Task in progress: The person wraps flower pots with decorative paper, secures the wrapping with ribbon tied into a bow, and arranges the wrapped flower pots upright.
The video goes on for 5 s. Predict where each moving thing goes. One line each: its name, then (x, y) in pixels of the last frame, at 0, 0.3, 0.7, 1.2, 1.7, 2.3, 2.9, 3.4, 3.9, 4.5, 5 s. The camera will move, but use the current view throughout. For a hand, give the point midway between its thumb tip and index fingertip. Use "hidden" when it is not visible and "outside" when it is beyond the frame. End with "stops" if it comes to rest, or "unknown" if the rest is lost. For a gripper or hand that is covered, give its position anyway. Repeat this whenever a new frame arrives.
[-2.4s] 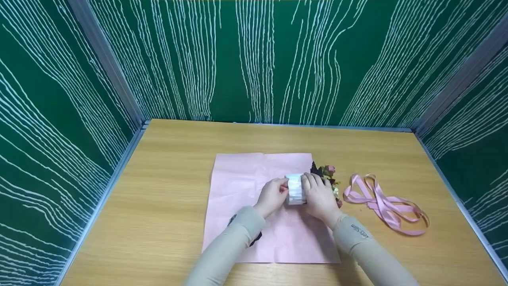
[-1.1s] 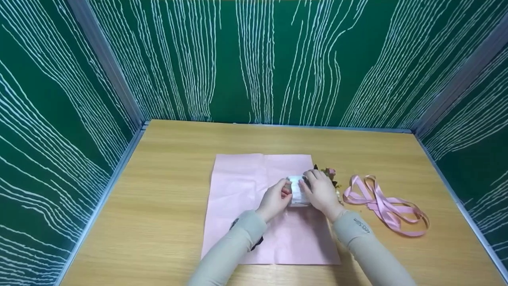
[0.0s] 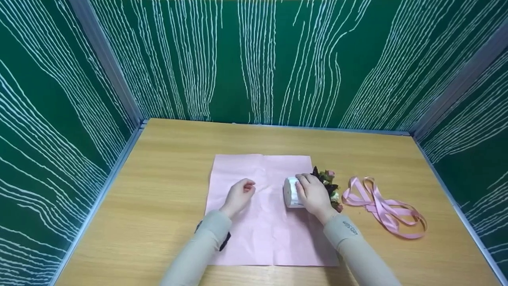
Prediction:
pink wrapping paper sheet: (265, 207) (265, 207) (265, 207) (265, 207) (265, 206) (265, 206) (267, 205) (270, 204) (276, 203) (284, 201) (290, 200)
left hand: (265, 185) (251, 184) (224, 181) (216, 184) (217, 185) (222, 186) (231, 176) (239, 170) (256, 166) (275, 166) (280, 169)

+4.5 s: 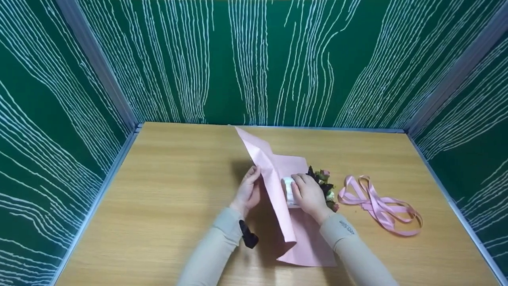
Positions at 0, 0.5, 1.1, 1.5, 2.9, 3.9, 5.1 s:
pink wrapping paper sheet: (279, 202) (286, 200) (295, 201) (301, 200) (312, 194) (310, 197) (306, 202)
left hand: (269, 167) (275, 170) (288, 171) (294, 172) (304, 186) stops
right hand: (302, 178) (302, 176) (317, 159) (313, 147) (336, 169) (331, 163) (306, 188)

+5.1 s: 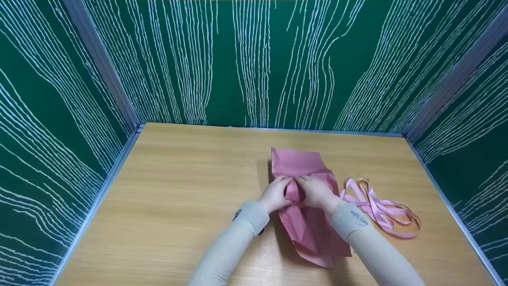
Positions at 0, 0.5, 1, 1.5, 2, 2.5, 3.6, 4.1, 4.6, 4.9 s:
pink wrapping paper sheet: (306, 203) (305, 204) (304, 200) (304, 198) (304, 197) (304, 197) (295, 185) (286, 183) (276, 183) (274, 183)
left hand: (301, 188) (301, 190) (302, 190) (302, 191) (303, 184) (304, 183) (297, 180) (289, 184) (283, 189) (279, 188)
right hand: (307, 189) (304, 179) (314, 188) (317, 193) (313, 189) (312, 190) (311, 184) (306, 181) (298, 180) (295, 181)

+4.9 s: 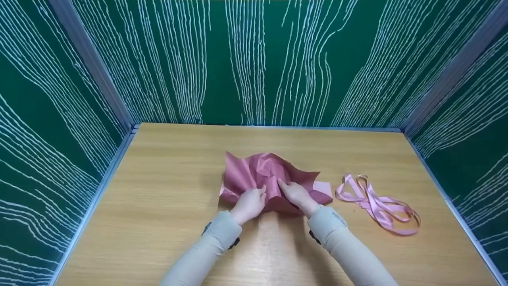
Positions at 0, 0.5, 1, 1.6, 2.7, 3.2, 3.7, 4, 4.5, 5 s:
left hand: (276, 188) (273, 186) (272, 188) (270, 190) (235, 184) (235, 191) (238, 188) (239, 188) (243, 183) (250, 180)
right hand: (293, 180) (293, 180) (282, 174) (280, 171) (275, 174) (274, 173) (274, 173) (273, 174) (270, 175) (269, 176)

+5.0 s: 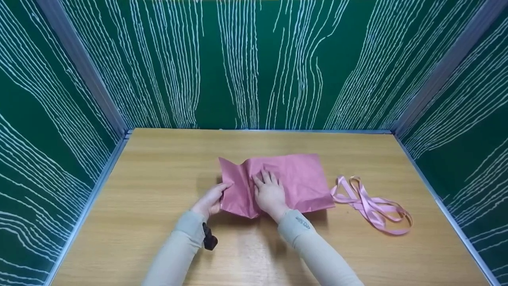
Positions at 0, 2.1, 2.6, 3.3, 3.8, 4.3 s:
left hand: (244, 183) (262, 180) (267, 176) (280, 179) (281, 183) (289, 188)
right hand: (264, 179) (279, 163) (282, 162) (296, 158) (299, 158) (302, 159)

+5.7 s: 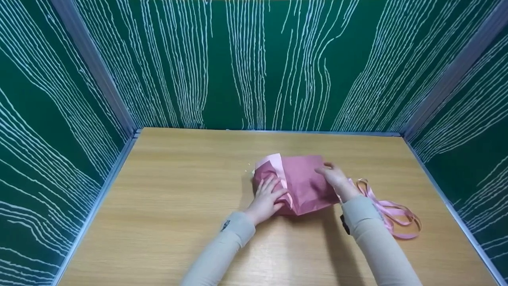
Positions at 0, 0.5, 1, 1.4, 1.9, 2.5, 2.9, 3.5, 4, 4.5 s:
pink wrapping paper sheet: (292, 185) (293, 185) (292, 184) (292, 184) (292, 184) (290, 185) (288, 184) (282, 182) (282, 184) (277, 183)
right hand: (330, 164) (337, 180) (331, 186) (328, 188) (330, 188) (327, 182) (320, 178) (307, 179) unknown

